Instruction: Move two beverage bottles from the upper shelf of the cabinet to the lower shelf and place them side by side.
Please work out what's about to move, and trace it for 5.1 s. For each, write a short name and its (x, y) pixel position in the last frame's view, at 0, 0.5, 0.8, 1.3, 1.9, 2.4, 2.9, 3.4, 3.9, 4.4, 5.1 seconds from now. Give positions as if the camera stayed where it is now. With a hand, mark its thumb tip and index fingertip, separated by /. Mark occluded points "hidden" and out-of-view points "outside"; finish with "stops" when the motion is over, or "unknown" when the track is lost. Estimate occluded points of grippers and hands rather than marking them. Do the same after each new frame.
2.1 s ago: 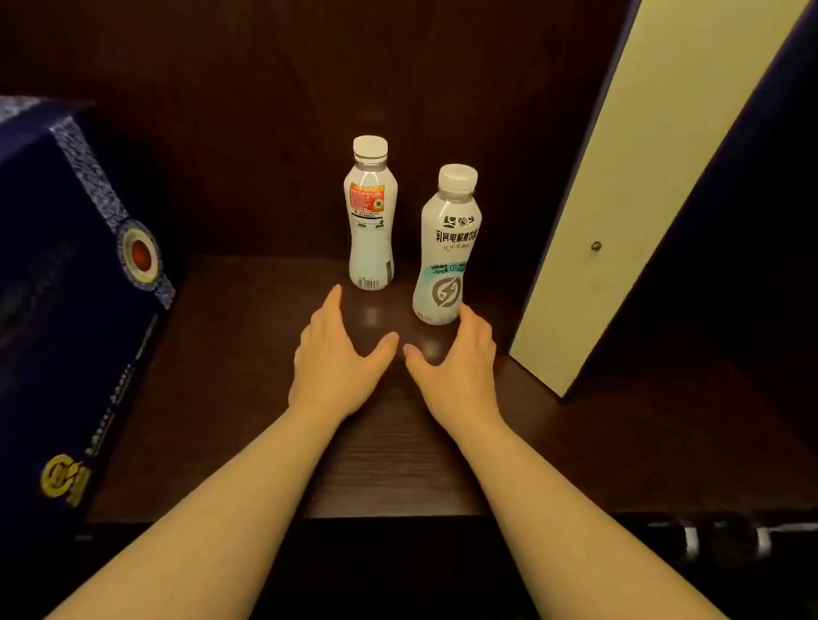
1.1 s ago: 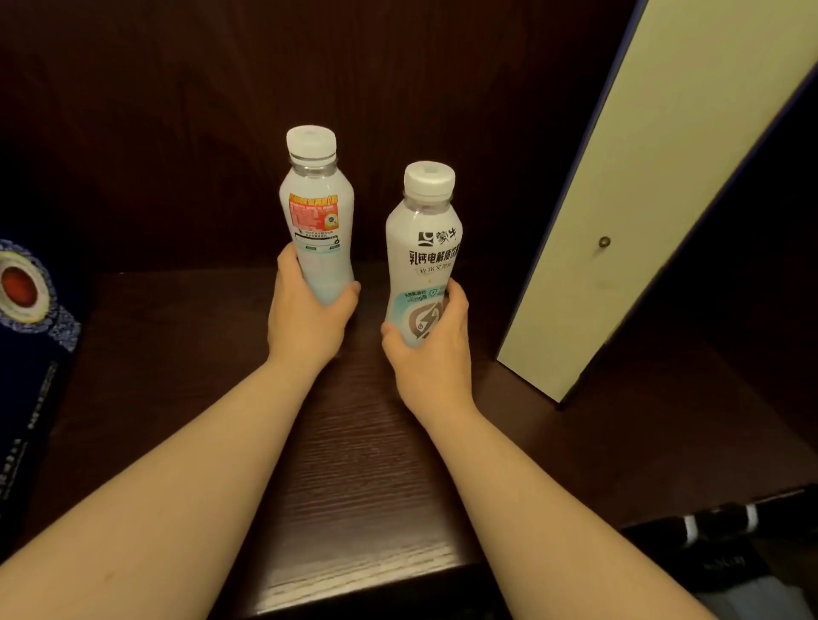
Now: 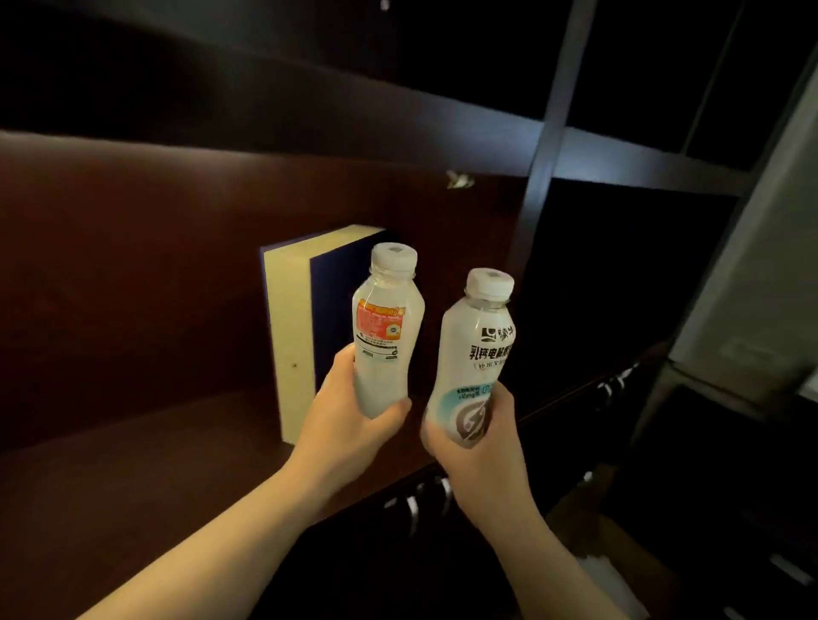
white beverage bottle: (385, 335) (790, 334) (787, 319) (654, 288) (603, 320) (594, 325) (590, 323) (592, 324) (594, 325) (602, 324) (601, 328)
white beverage bottle: (472, 359) outside outside (725, 303) (635, 321) (616, 325) stops
left hand: (409, 404)/(377, 347) (812, 410)/(733, 344) (803, 382)/(742, 333) (664, 325)/(633, 299) (607, 346)/(584, 328) (596, 349)/(576, 332) (599, 346)/(568, 335) (601, 349)/(572, 336) (599, 350)/(576, 337) (604, 349)/(587, 335) (601, 360)/(583, 343)
right hand: (422, 428)/(465, 379) outside outside (690, 341)/(714, 314) (617, 348)/(628, 330) (604, 351)/(611, 332) (601, 353)/(607, 335) (601, 351)/(607, 335) (601, 352)/(607, 335) (600, 353)/(609, 334) (607, 357)/(615, 335)

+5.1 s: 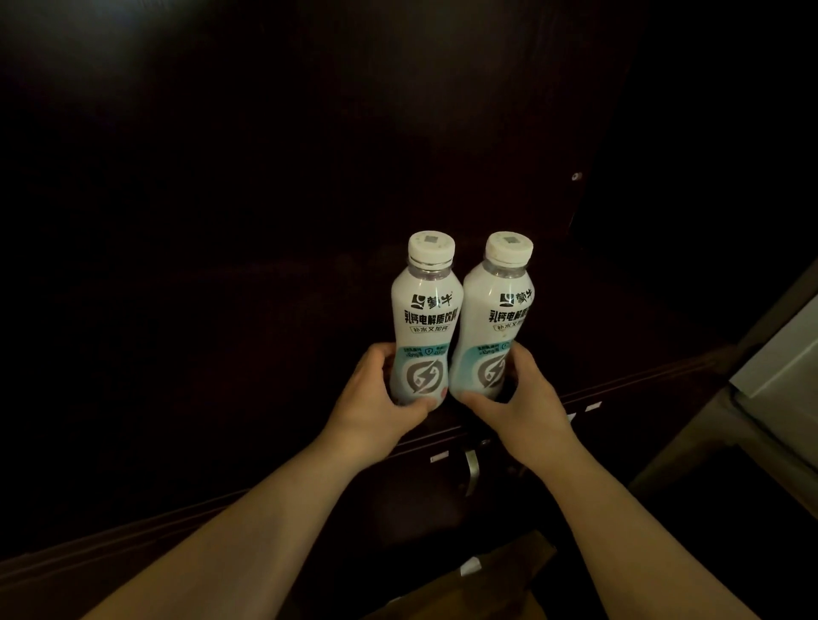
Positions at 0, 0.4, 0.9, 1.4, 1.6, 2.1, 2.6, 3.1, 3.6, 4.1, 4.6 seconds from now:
white beverage bottle: (424, 321) (427, 325) (427, 326) (438, 328) stops
left hand: (435, 402)/(403, 349) (438, 412)/(406, 354) (441, 415)/(410, 359) (449, 419)/(418, 363) (448, 417)/(416, 361) (445, 417)/(418, 363) (449, 418)/(417, 351) (447, 417)/(416, 356) (444, 415)/(419, 363) (447, 414)/(405, 347) (357, 424)/(319, 358)
right hand: (458, 396)/(490, 341) (459, 399)/(489, 345) (462, 400)/(488, 341) (473, 401)/(494, 341) (468, 400)/(496, 337) (472, 401)/(497, 346) (470, 401)/(504, 339) (472, 401)/(506, 339) (474, 403)/(503, 347) (472, 405)/(511, 346) (429, 445)/(483, 404)

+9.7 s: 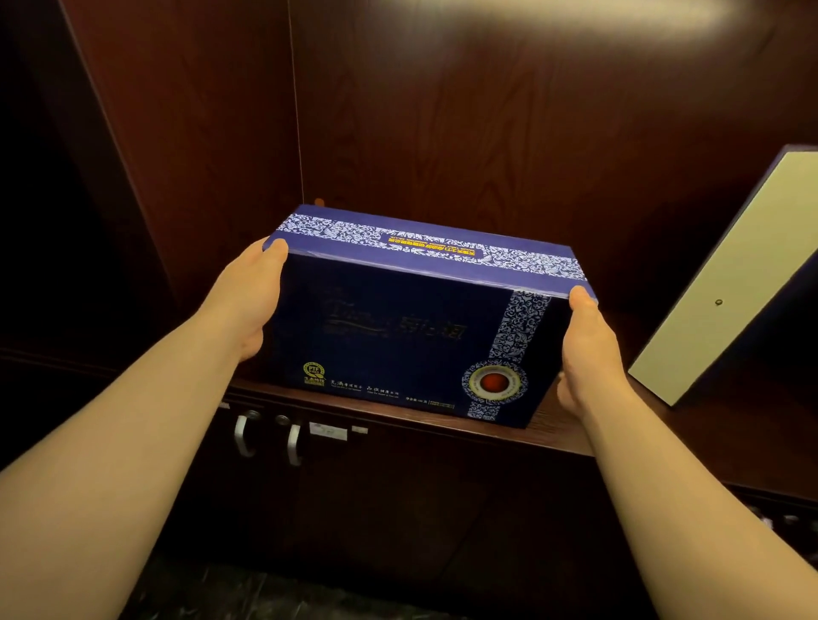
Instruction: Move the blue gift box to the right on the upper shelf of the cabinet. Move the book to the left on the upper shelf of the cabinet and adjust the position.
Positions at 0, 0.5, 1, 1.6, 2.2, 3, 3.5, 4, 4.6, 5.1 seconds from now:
blue gift box with patterned band: (417, 322) (420, 329) (418, 331) (417, 329) (419, 329) (361, 320) stops
blue and cream book-shaped box: (750, 288) (750, 288) (750, 288) (750, 288) (750, 288) (750, 288) (750, 288) (793, 273) (791, 291) (788, 296)
left hand: (281, 246)/(298, 241) (275, 248)/(292, 243) (270, 247)/(284, 237) (271, 248)/(284, 236) (273, 248)/(287, 237) (526, 203)/(524, 186) (757, 167)/(716, 171) (777, 149)/outside outside (795, 178)/(779, 187)
right hand: (570, 290)/(550, 297) (571, 295)/(551, 301) (572, 297)/(549, 305) (573, 300)/(550, 302) (574, 300)/(552, 302) (749, 325)/(777, 317) (771, 254)/outside (791, 232)/outside outside outside

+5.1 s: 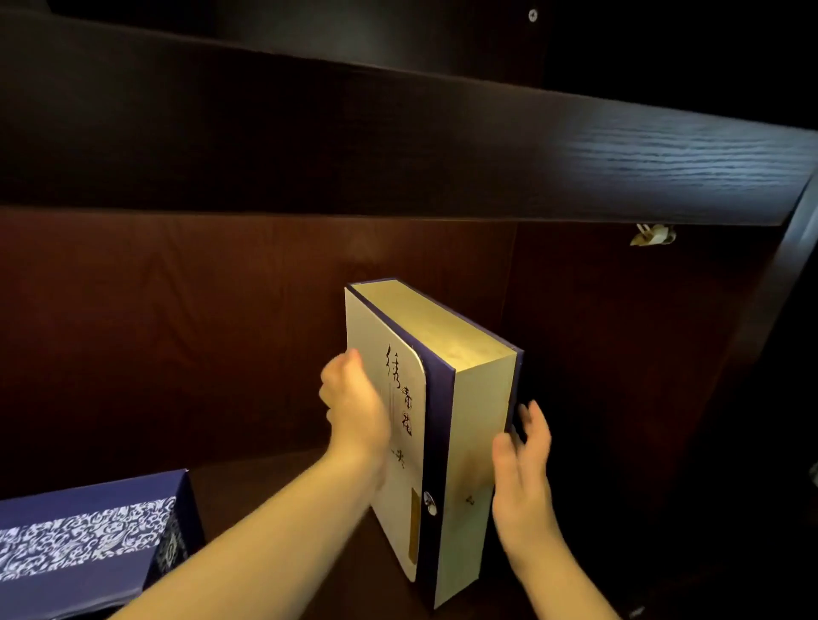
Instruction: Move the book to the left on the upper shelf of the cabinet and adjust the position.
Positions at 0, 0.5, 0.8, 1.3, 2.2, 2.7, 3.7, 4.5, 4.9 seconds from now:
blue gift box with patterned band: (89, 550) (89, 550) (89, 550) (89, 550) (89, 550) (89, 550) outside outside outside
blue and cream book-shaped box: (428, 435) (418, 424) (418, 431) (417, 455) (373, 497) (357, 505) (377, 490) (384, 481) (390, 480)
left hand: (349, 354)/(364, 350) (339, 288)/(357, 300) (322, 296)/(339, 306) (295, 341)/(307, 338) (187, 414)/(203, 393) (149, 432)/(175, 406) outside/(150, 465) outside/(175, 457) (153, 607)/(191, 423)
right hand: (500, 425)/(532, 397) (405, 477)/(498, 454) (444, 475)/(516, 435) (528, 443)/(526, 419) (486, 455)/(477, 445) (471, 460)/(456, 452) (481, 468)/(449, 460) (488, 465)/(462, 453) (488, 471)/(468, 448)

